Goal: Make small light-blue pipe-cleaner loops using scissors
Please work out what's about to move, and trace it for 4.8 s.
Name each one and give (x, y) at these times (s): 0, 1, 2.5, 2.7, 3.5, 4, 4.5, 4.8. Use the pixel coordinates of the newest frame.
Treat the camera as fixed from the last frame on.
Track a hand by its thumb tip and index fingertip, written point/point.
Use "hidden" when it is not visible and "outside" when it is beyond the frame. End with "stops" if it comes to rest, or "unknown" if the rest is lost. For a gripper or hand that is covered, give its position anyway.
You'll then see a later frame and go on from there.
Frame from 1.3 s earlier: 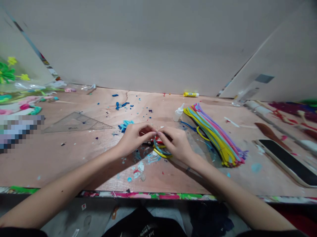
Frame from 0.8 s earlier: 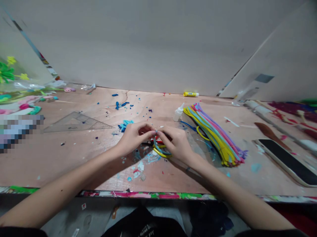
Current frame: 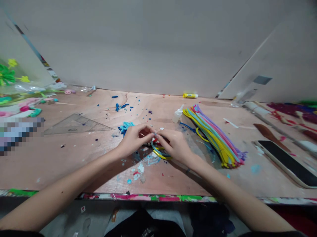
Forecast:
red and yellow handled scissors: (159, 148) (158, 148) (173, 128) (174, 127) (174, 125) (178, 124) (184, 122) (185, 122)
light-blue pipe cleaner: (154, 146) (146, 112) (147, 107) (149, 109) (150, 109) (152, 109) (157, 111) (159, 113)
left hand: (155, 135)/(155, 135) (131, 109)/(129, 110) (133, 113)/(130, 114) (134, 114)/(131, 115) (134, 115)/(132, 115) (136, 115)/(133, 116) (140, 118)/(138, 119) (144, 121)/(142, 122)
right hand: (157, 136)/(156, 142) (160, 143)/(162, 140) (189, 112)/(155, 130) (190, 111)/(155, 128) (190, 109)/(158, 126) (191, 109)/(165, 123) (191, 108)/(180, 120) (192, 108)/(183, 119)

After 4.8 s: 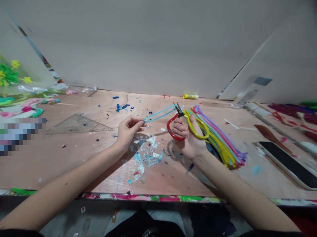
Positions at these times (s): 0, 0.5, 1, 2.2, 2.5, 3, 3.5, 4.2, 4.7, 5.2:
red and yellow handled scissors: (185, 122) (188, 122) (181, 123) (160, 146) stops
light-blue pipe cleaner: (160, 113) (162, 115) (144, 93) (157, 128) (157, 134) (157, 131) (158, 131) (153, 132) (155, 131) (156, 131)
light-blue pipe cleaner piece: hidden hidden (149, 106) (144, 165) stops
left hand: (145, 121)/(143, 122) (145, 123)/(143, 124) (128, 110)/(125, 110) (150, 134)/(152, 130) (156, 135)/(156, 141) (156, 136)/(152, 142) (157, 135)/(153, 141) (157, 131)/(160, 132) (156, 132)/(159, 132) (158, 133)/(160, 133)
right hand: (192, 108)/(184, 120) (197, 105)/(189, 120) (174, 122)/(177, 127) (173, 125)/(171, 127) (165, 132)/(164, 132) (166, 132)/(160, 128) (166, 131)/(162, 131) (154, 135)/(154, 143) (153, 137)/(153, 148) (153, 138)/(155, 151)

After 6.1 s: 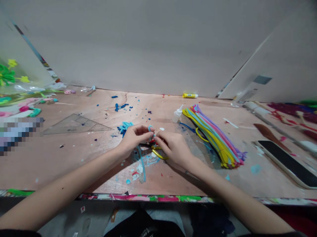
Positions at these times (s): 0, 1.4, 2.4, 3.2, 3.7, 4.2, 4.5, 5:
light-blue pipe cleaner: (153, 132) (158, 142) (159, 148) (159, 146) (157, 145) (156, 142) (155, 138) (155, 138)
left hand: (157, 133)/(153, 132) (161, 140)/(153, 135) (161, 143)/(154, 134) (160, 141)/(153, 132) (160, 142)/(154, 135) (158, 138)/(153, 134) (156, 133)/(150, 131) (156, 135)/(152, 132)
right hand: (156, 138)/(157, 144) (156, 134)/(156, 136) (158, 138)/(154, 138) (157, 137)/(154, 135) (155, 136)/(156, 138) (156, 133)/(156, 134) (158, 140)/(152, 137) (160, 141)/(152, 139)

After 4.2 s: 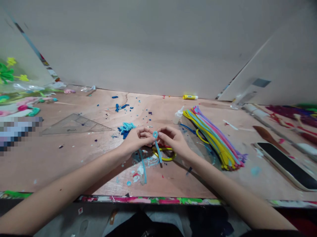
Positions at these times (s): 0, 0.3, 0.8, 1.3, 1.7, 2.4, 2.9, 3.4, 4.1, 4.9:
light-blue pipe cleaner: (157, 143) (156, 140) (157, 139) (158, 135) (158, 133) (159, 134) (157, 134) (159, 137) (161, 134) (160, 133)
left hand: (160, 139)/(155, 135) (157, 134)/(152, 132) (157, 136)/(153, 133) (160, 139)/(155, 135) (160, 140)/(155, 140) (161, 145)/(160, 141) (162, 146)/(159, 146) (162, 142)/(161, 145) (163, 144)/(160, 137) (164, 142)/(159, 139)
right hand: (158, 134)/(157, 135) (159, 141)/(154, 138) (162, 142)/(154, 140) (163, 139)/(159, 141) (160, 138)/(159, 142) (160, 135)/(163, 140) (158, 135)/(160, 139) (158, 133)/(161, 137) stops

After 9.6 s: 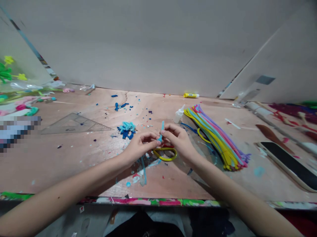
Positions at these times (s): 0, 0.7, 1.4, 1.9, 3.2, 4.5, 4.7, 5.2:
light-blue pipe cleaner: (161, 134) (162, 136) (158, 133) (158, 133) (152, 134) (154, 134) stops
left hand: (163, 142)/(161, 143) (164, 143)/(162, 144) (161, 136)/(156, 136) (161, 137)/(157, 136) (156, 131)/(153, 130) (158, 134)/(155, 134) stops
right hand: (160, 131)/(163, 135) (162, 131)/(161, 131) (161, 134)/(157, 136) (161, 135)/(158, 138) (155, 139)/(156, 147) (155, 137)/(155, 141) stops

